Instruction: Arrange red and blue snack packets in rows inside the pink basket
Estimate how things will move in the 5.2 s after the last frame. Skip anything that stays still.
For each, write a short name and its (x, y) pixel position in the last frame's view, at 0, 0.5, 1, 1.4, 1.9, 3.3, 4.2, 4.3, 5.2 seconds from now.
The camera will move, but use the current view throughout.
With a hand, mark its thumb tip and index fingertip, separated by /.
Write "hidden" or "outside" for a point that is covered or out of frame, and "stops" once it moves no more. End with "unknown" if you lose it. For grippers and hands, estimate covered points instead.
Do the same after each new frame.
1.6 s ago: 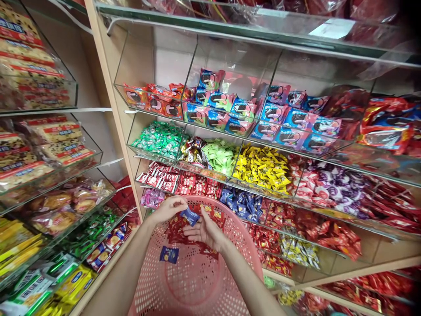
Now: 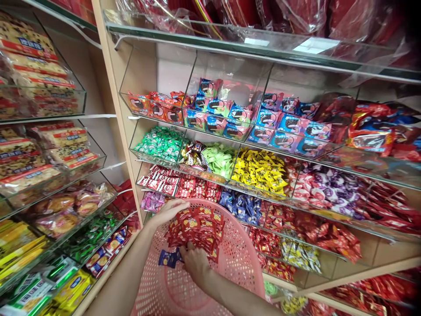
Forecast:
blue snack packet: hidden hidden hidden hidden hidden (210, 203) (193, 206) (190, 208) (195, 225)
left hand: (189, 205)/(191, 207) (189, 205)/(190, 207) (189, 205)/(190, 208) (188, 203)/(183, 199) (188, 200)/(181, 202) (190, 205)/(188, 203) (189, 212)/(184, 216) (189, 212)/(186, 216) (188, 197)/(189, 211)
right hand: (184, 268)/(184, 252) (168, 285)/(170, 270) (168, 289)/(169, 273) (175, 271)/(176, 269) (245, 210)/(244, 212) (218, 207)/(222, 210) (201, 210)/(202, 207) (197, 217)/(200, 200) (200, 219)/(194, 219)

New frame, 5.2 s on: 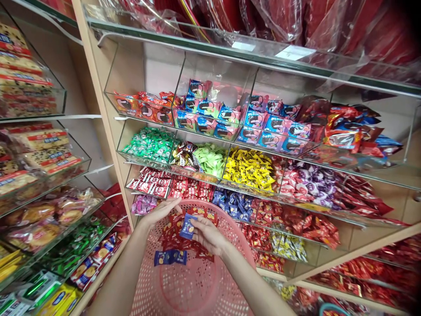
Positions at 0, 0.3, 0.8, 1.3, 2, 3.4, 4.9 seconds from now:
blue snack packet: (189, 226) (193, 255) (184, 259) (189, 258) (192, 255) stops
blue snack packet: hidden hidden hidden hidden hidden (236, 206) (177, 269)
right hand: (193, 220)/(187, 220) (190, 264)/(188, 250) (192, 264)/(185, 259) (193, 287)/(193, 278) (207, 249)/(208, 250) (239, 209)/(238, 211) (182, 288)/(178, 267)

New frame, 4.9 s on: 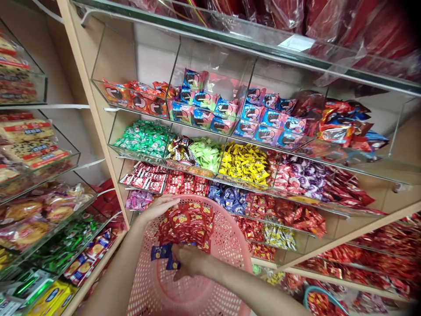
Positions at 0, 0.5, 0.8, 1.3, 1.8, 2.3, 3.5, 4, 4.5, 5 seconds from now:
blue snack packet: (173, 262) (209, 263) (211, 247) (214, 252) stops
blue snack packet: hidden hidden hidden hidden hidden (233, 196) hidden hidden (214, 242) (214, 241)
right hand: (178, 280)/(174, 260) (219, 275)/(208, 255) (218, 255)/(213, 238) (212, 243)/(215, 235) (232, 200)/(232, 201) (232, 202)/(229, 201) unknown

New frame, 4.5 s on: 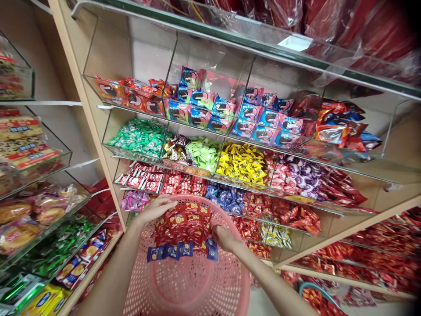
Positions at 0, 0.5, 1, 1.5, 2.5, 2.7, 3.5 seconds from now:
blue snack packet: hidden hidden (230, 199) (187, 204) (180, 211) (178, 214) (216, 239)
right hand: (216, 235)/(212, 238) (227, 191)/(227, 197) (231, 192)/(229, 195) (194, 205)/(194, 207) (188, 208)/(187, 210) (186, 210)/(185, 213) (218, 236)/(218, 238)

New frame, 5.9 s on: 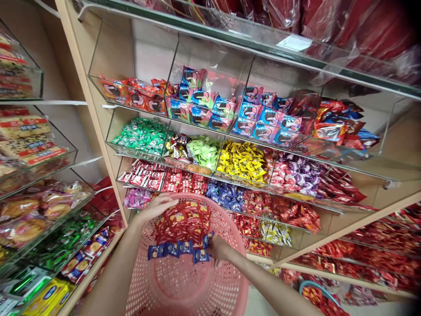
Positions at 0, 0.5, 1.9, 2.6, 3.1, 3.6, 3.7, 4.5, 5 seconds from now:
blue snack packet: hidden (228, 200) (180, 209) (176, 206) (178, 205) (179, 208) (178, 208) (177, 212) (178, 214)
right hand: (206, 254)/(207, 252) (226, 199)/(227, 203) (186, 220)/(185, 222) (188, 217)/(187, 217) (180, 211)/(180, 218) (183, 215)/(183, 219) (183, 213)/(183, 217) (183, 210)/(182, 214) (182, 209)/(181, 210)

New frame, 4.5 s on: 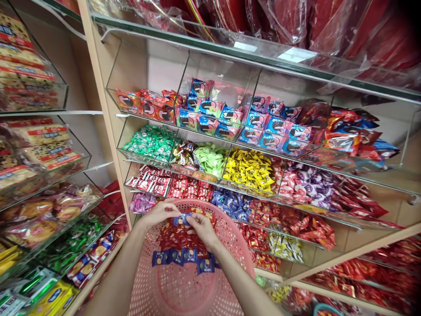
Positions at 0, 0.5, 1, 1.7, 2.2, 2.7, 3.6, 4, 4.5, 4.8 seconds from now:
blue snack packet: (182, 219) (183, 221) (193, 220) (226, 268) (223, 262) (220, 256) (219, 261) stops
blue snack packet: hidden hidden hidden hidden hidden hidden hidden (229, 212) (203, 215) (186, 216)
right hand: (188, 218)/(187, 221) (187, 216)/(186, 217) (199, 218)/(200, 220) (228, 262)/(223, 261) unknown

